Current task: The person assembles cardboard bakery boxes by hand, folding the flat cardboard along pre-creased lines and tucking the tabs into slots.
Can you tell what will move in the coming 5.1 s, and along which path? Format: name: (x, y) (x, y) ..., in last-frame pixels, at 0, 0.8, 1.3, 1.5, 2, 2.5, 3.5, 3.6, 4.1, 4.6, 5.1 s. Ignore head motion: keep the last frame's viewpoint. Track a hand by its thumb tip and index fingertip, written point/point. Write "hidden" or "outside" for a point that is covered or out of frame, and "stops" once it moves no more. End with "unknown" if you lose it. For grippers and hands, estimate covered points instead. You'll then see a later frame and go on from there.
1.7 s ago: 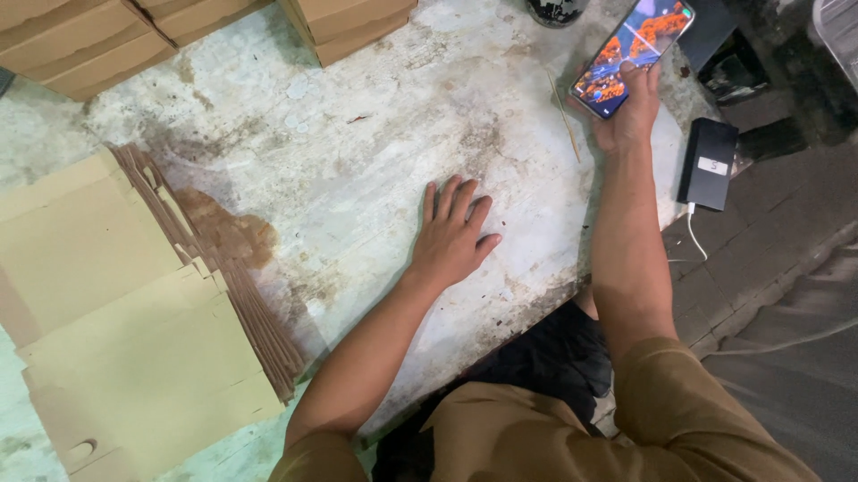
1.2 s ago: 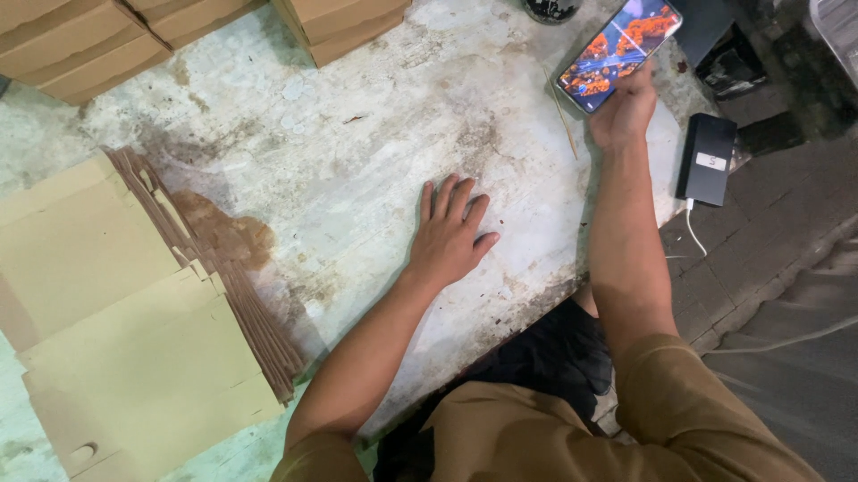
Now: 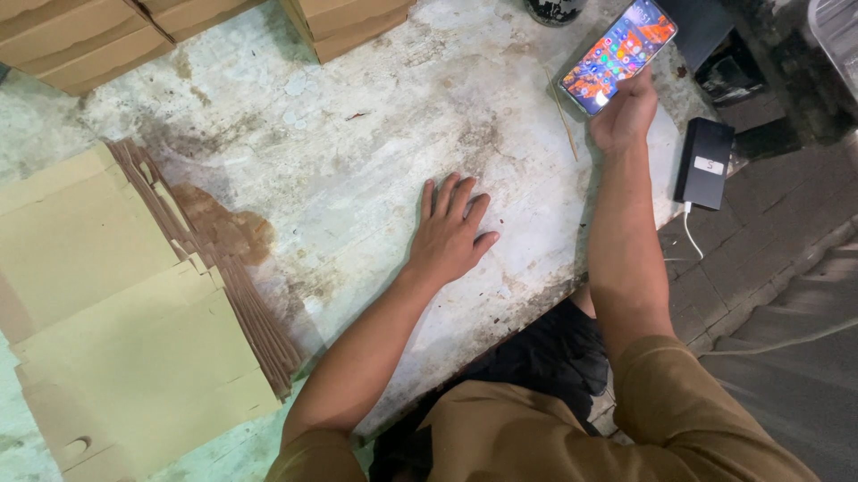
smartphone: (618, 56) (627, 54) (634, 51) (635, 52) (635, 53) (635, 51) (639, 52) (634, 53) stops
right hand: (617, 84)/(628, 51) (642, 69)/(628, 52) (628, 78)/(636, 51) (626, 78)/(637, 50) (627, 79)/(638, 47) (637, 73)/(631, 51) (670, 62)/(637, 46) (656, 62)/(625, 47) (667, 57)/(625, 45) (623, 81)/(638, 44) (622, 83)/(636, 47)

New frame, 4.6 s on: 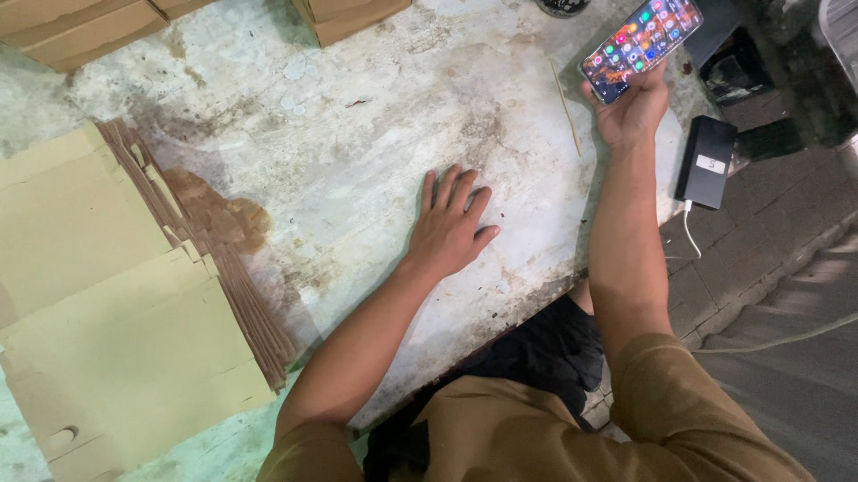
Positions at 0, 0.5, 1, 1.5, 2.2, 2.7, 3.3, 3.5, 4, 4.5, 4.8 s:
smartphone: (641, 47) (639, 48) (639, 48) (638, 48) (638, 47) (637, 48) (646, 49) (652, 47) (657, 50) (665, 52) (667, 51)
right hand: (629, 76)/(645, 38) (628, 77)/(643, 41) (629, 79)/(650, 39) (630, 77)/(663, 52) (630, 75)/(640, 44) (634, 75)/(639, 44) (651, 63)/(636, 46) (638, 77)/(641, 49) (659, 68)/(649, 54) (655, 76)/(654, 54) (654, 70)/(656, 53)

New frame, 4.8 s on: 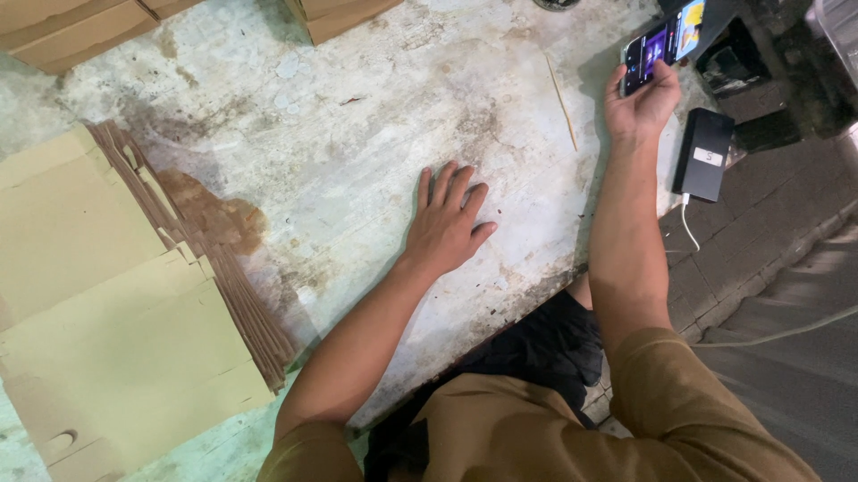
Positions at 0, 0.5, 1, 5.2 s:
smartphone: (664, 44) (664, 46) (663, 44) outside
left hand: (493, 224)/(482, 191) (493, 225)/(482, 191) (495, 225)/(483, 190) (505, 200)/(490, 175)
right hand: (650, 64)/(653, 47) (656, 63)/(652, 49) (667, 58)/(650, 39) unknown

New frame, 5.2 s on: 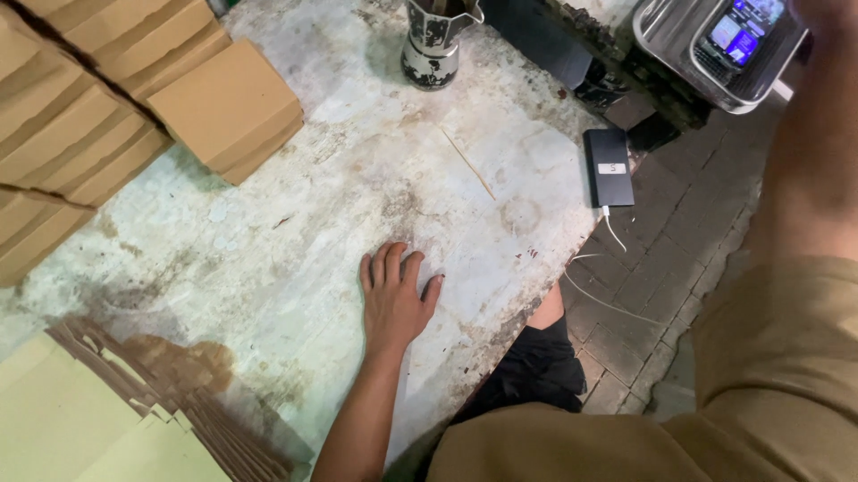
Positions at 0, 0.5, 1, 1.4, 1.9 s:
flat brown cardboard box blank: (87, 442) (87, 442) (87, 442) (87, 442) (86, 468)
left hand: (441, 277)/(421, 259) (439, 280)/(419, 262) (437, 284)/(419, 264) (356, 393)/(343, 384) (242, 478)/outside

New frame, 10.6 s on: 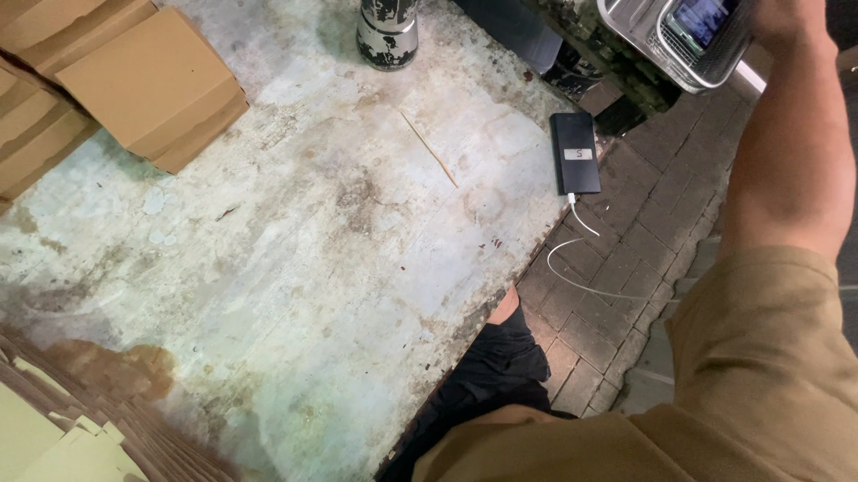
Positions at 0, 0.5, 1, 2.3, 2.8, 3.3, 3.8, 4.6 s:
flat brown cardboard box blank: hidden hidden outside (181, 247) (179, 265) (174, 282) (164, 292) (161, 293)

